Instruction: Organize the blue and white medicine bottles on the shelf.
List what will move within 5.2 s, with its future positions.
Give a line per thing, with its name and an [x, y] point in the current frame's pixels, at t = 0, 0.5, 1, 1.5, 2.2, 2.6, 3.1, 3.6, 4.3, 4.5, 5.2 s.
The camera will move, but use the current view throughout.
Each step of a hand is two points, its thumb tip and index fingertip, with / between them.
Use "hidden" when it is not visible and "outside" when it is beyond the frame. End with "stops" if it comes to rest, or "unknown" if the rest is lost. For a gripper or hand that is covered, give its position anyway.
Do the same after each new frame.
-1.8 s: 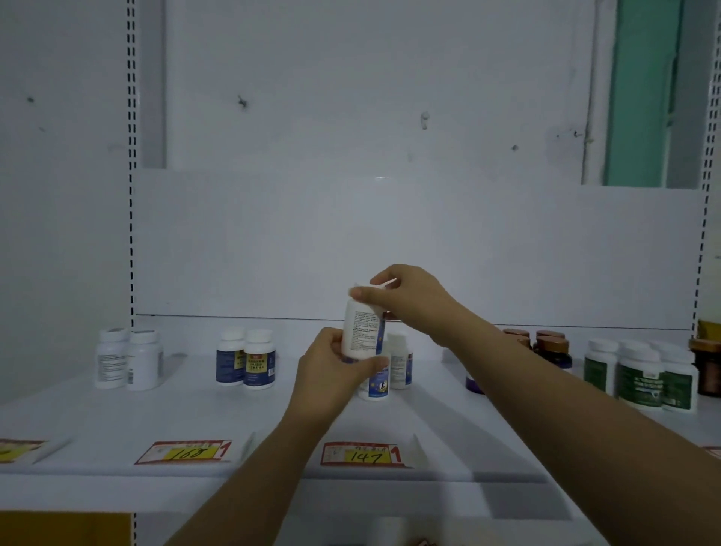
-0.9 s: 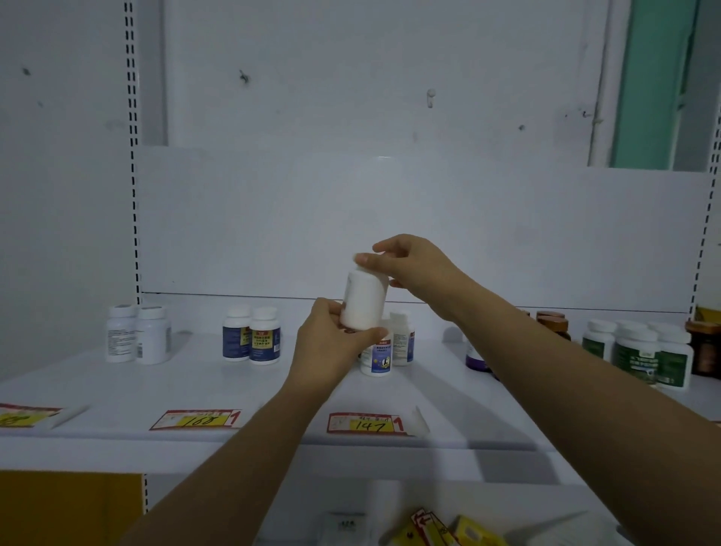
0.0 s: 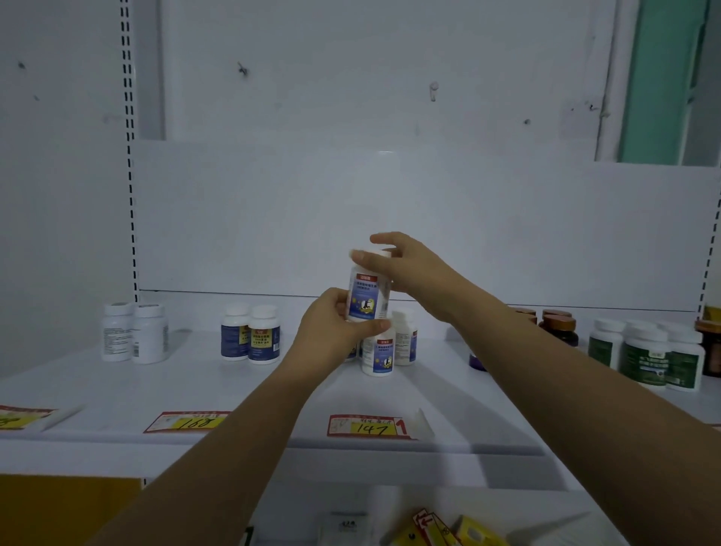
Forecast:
white medicine bottle with blue label: [368, 289] [365, 286] [363, 286] [356, 268] [383, 242] [386, 283] [417, 301] [408, 347] [406, 352] stops
white medicine bottle with blue label: hidden [349, 345] [349, 345] [349, 345] [349, 345] [349, 345] [349, 345] [349, 345] [313, 337] [303, 334] [327, 292]
left hand: [386, 316]/[364, 295] [385, 315]/[362, 293] [387, 314]/[358, 290] [372, 303]/[352, 268] [402, 258]/[385, 264] [408, 303]/[378, 304] [352, 363]/[325, 331] [351, 376]/[324, 358] [350, 373]/[326, 354] [351, 373]/[325, 354] [371, 323]/[357, 301]
right hand: [351, 254]/[365, 237] [350, 248]/[365, 237] [354, 252]/[364, 240] [344, 264]/[354, 225] [369, 205]/[377, 219] [375, 255]/[380, 256] [398, 277]/[420, 264] [387, 336]/[417, 315] [325, 308]/[337, 305] [323, 308]/[333, 295] [337, 262]/[338, 248]

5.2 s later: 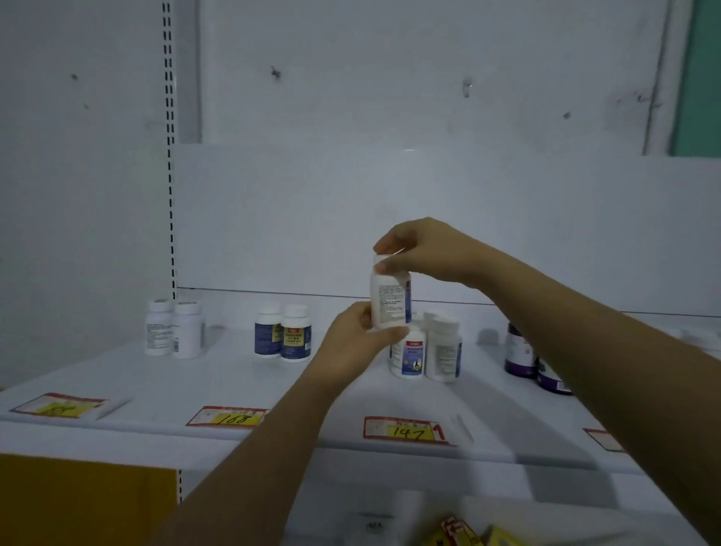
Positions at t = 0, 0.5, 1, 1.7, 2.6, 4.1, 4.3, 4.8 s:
white medicine bottle with blue label: [391, 295] [416, 295] [416, 296] [425, 289] [427, 295] [420, 296] [414, 295] [421, 251]
left hand: [408, 325]/[392, 302] [430, 327]/[408, 305] [429, 323]/[410, 305] [438, 321]/[416, 302] [435, 326]/[420, 305] [429, 319]/[413, 304] [425, 318]/[405, 299] [418, 279]/[401, 233]
right hand: [374, 262]/[374, 248] [404, 261]/[401, 251] [408, 262]/[405, 252] [406, 251]/[415, 248] [405, 255]/[407, 252] [403, 259]/[405, 252] [401, 264]/[404, 268] [408, 262]/[427, 222]

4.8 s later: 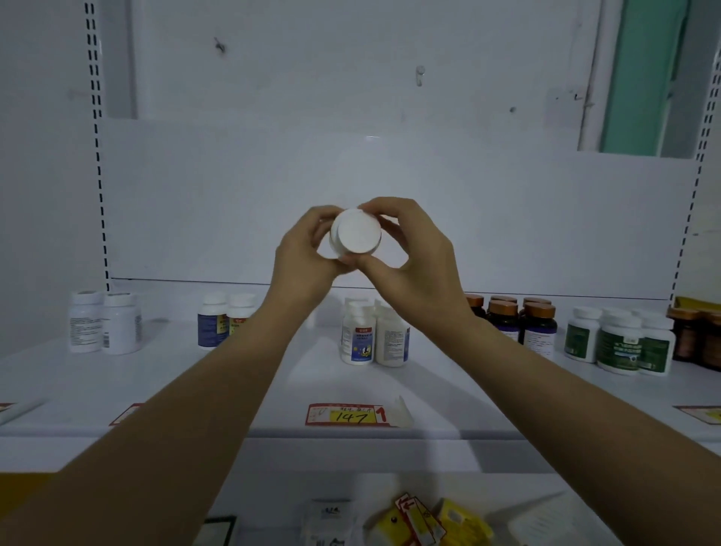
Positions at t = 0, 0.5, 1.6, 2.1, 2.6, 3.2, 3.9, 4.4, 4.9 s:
white medicine bottle with blue label: [356, 234] [372, 220] [321, 273] [320, 323] [322, 323] [322, 323] hidden hidden hidden
white medicine bottle with blue label: hidden hidden [351, 311] [351, 311] [351, 311] [352, 272] [363, 275] stops
left hand: [362, 265]/[345, 219] [379, 243]/[371, 246] [329, 357]/[309, 335] [325, 360]/[308, 347] [325, 361]/[308, 346] [328, 351]/[309, 348] [378, 312]/[367, 292] [380, 310]/[363, 286] [387, 309]/[363, 287]
right hand: [348, 247]/[367, 206] [360, 181]/[374, 197] [320, 244]/[317, 233] [318, 299]/[318, 295] [340, 282]/[346, 283] [344, 246]/[342, 240] [344, 230]/[364, 243] [346, 234]/[370, 247] [348, 236]/[360, 236]

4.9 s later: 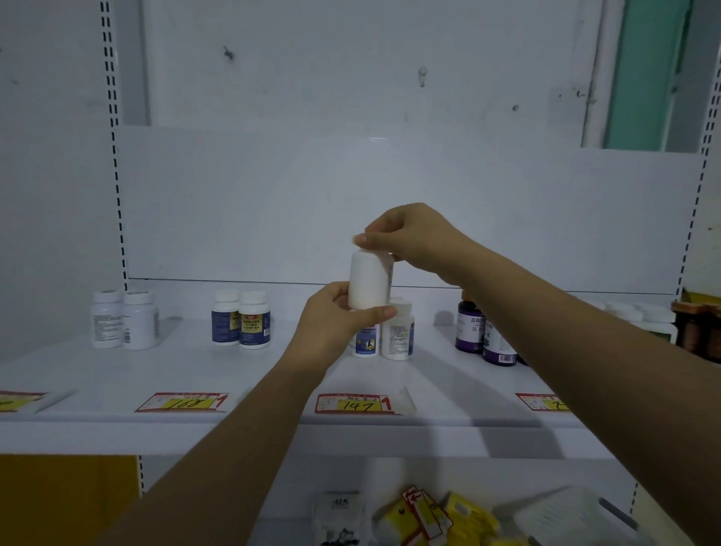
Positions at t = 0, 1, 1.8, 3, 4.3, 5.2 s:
white medicine bottle with blue label: [371, 275] [378, 268] [371, 271] [370, 279] [373, 274] [382, 238]
left hand: [391, 303]/[368, 283] [392, 301]/[378, 285] [388, 305]/[376, 288] [383, 310]/[375, 301] [388, 306]/[374, 288] [396, 261]/[383, 265]
right hand: [352, 235]/[365, 234] [368, 236]/[372, 224] [358, 241]/[370, 249] [361, 251]/[356, 236] [365, 247]/[367, 251] [368, 200]/[373, 218]

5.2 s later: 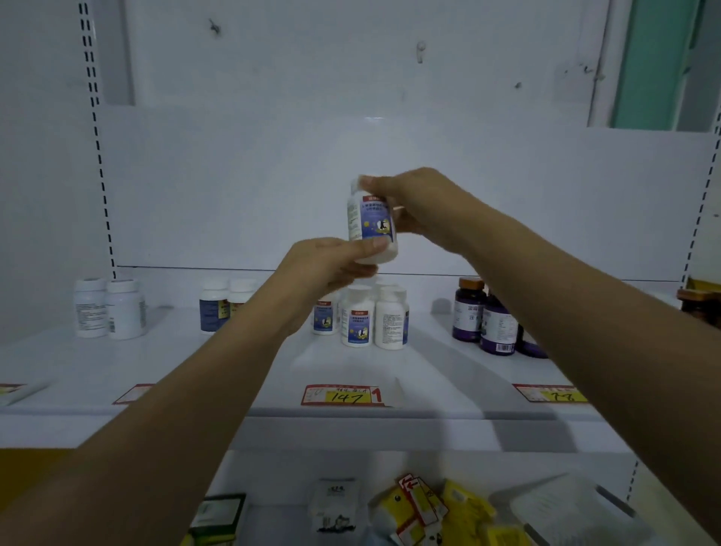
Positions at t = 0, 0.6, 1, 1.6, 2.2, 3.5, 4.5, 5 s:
white medicine bottle with blue label: [372, 222] [371, 249] [357, 237] [343, 299] [349, 291] stops
white medicine bottle with blue label: hidden hidden [402, 300] [396, 293] [391, 287] [339, 274] [343, 262] [341, 256]
left hand: [385, 245]/[374, 250] [388, 281]/[369, 277] [340, 339]/[315, 319] [332, 347]/[307, 331] [332, 348]/[308, 333] [357, 295]/[336, 276] stops
right hand: [357, 181]/[363, 200] [361, 217]/[360, 227] [352, 210]/[356, 200] [350, 278]/[356, 279] [374, 287]/[384, 286] [323, 233]/[343, 242] [332, 221]/[352, 234] [326, 223]/[342, 228]

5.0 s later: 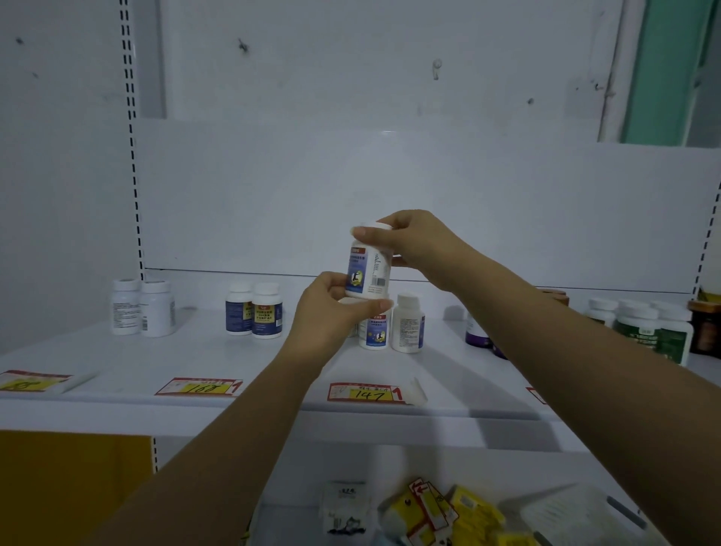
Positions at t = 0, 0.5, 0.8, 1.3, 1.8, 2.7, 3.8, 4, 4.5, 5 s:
white medicine bottle with blue label: [370, 262] [367, 265] [369, 268] [378, 269] [374, 262] [397, 208] [390, 253] [381, 258] [385, 246] [398, 268]
left hand: [385, 297]/[359, 276] [386, 291]/[372, 282] [383, 298]/[363, 281] [394, 299]/[367, 284] [392, 296]/[368, 278] [407, 245]/[392, 243] [399, 286]/[384, 270] [395, 286]/[368, 271] [387, 276]/[371, 253] [357, 350]/[329, 330]
right hand: [353, 231]/[366, 236] [356, 241]/[367, 249] [357, 238]/[362, 240] [353, 231]/[368, 232] [366, 237]/[361, 238] [382, 172]/[397, 180] [386, 223]/[383, 209] [380, 228]/[381, 239] [376, 218]/[381, 221] [395, 251]/[405, 245]

